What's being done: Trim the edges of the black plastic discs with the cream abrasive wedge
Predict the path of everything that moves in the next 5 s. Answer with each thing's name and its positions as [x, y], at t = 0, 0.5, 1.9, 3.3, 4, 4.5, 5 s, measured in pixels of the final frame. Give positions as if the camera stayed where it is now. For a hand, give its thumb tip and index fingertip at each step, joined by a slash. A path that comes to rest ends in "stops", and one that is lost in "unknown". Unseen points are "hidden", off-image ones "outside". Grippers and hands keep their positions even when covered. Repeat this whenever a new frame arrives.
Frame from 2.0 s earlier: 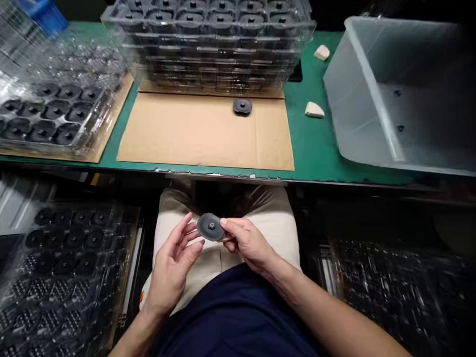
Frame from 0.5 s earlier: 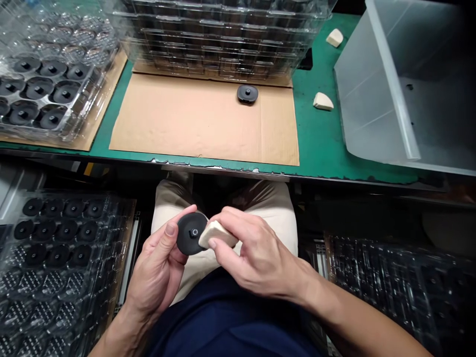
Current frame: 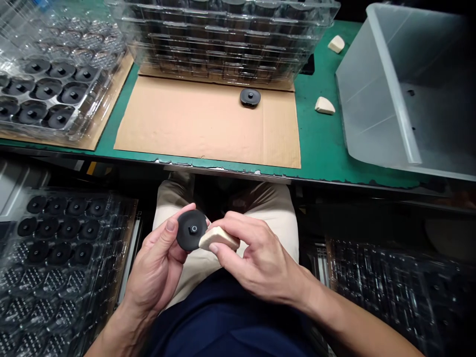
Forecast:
black plastic disc: [192, 230] [186, 221] [187, 226] [187, 225] [187, 232] [199, 258] [195, 226]
cream abrasive wedge: [218, 238] [219, 232] [212, 228] [202, 238] [209, 243] [203, 243] [217, 230]
left hand: [176, 216]/[188, 206] [167, 208]/[182, 197] [171, 222]/[178, 201] [177, 227]/[177, 203] [170, 222]/[182, 210] [192, 231]/[206, 239] [189, 226]/[189, 205]
right hand: [219, 238]/[212, 240] [217, 240]/[216, 245] [210, 228]/[215, 238] [199, 241]/[203, 248] [210, 244]/[220, 253] [211, 244]/[202, 242] [215, 229]/[224, 239]

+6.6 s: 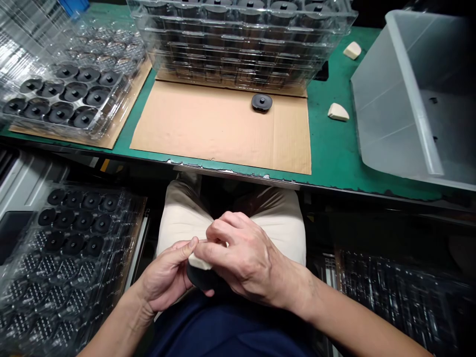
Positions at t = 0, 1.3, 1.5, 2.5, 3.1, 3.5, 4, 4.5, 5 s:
black plastic disc: [202, 275] [208, 240] [208, 251] [202, 245] [202, 241] [202, 260] [200, 231] [203, 233] [198, 229]
cream abrasive wedge: [200, 260] [222, 233] [214, 238] [214, 231] [220, 230] [206, 252] [222, 225] [217, 226] [222, 223]
left hand: [201, 241]/[213, 248] [199, 235]/[198, 216] [199, 236]/[203, 221] [190, 235]/[203, 222] [190, 230]/[201, 217] [197, 233]/[212, 240] [190, 234]/[191, 211] [191, 231]/[197, 214] [188, 233]/[189, 209]
right hand: [205, 266]/[200, 257] [226, 236]/[230, 244] [219, 241]/[221, 243] [217, 236]/[215, 233] [222, 233]/[229, 242] [213, 250]/[201, 244] [220, 227]/[228, 237] [218, 234]/[221, 238] [222, 227]/[225, 237]

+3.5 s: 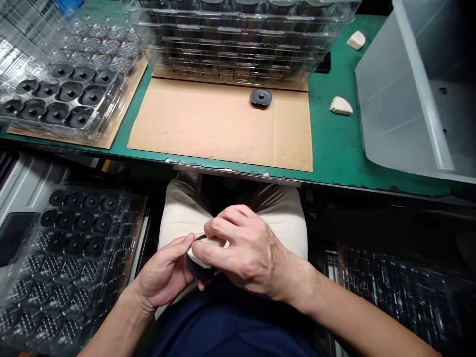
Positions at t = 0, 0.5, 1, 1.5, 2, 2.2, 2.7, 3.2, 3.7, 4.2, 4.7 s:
black plastic disc: [201, 261] [199, 232] [201, 233] [196, 230] [206, 253] [204, 234] [212, 228] [212, 242] [213, 230] [205, 179] [195, 114]
cream abrasive wedge: [205, 253] [221, 225] [216, 226] [220, 223] [211, 236] [239, 233] [234, 254] [235, 269] [236, 263] [221, 177] [211, 116]
left hand: [196, 233]/[210, 240] [188, 235]/[189, 210] [190, 232]/[195, 214] [186, 234]/[187, 209] [195, 236]/[208, 222] [199, 224]/[209, 211] [222, 235]/[216, 206] [222, 227]/[221, 224] [230, 231]/[222, 217] unknown
right hand: [211, 250]/[199, 245] [219, 227]/[227, 237] [216, 234]/[220, 238] [221, 227]/[224, 237] [214, 241]/[202, 231] [238, 214]/[234, 223] [225, 225]/[228, 248] [225, 242]/[228, 264] [229, 232]/[226, 259] unknown

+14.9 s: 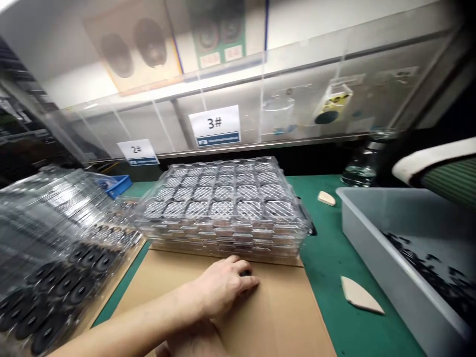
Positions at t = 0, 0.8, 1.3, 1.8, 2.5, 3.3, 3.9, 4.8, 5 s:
cream abrasive wedge: hidden [164, 310] outside hidden hidden hidden hidden hidden hidden
right hand: [150, 355]/[158, 325] [167, 319]/[161, 326] unknown

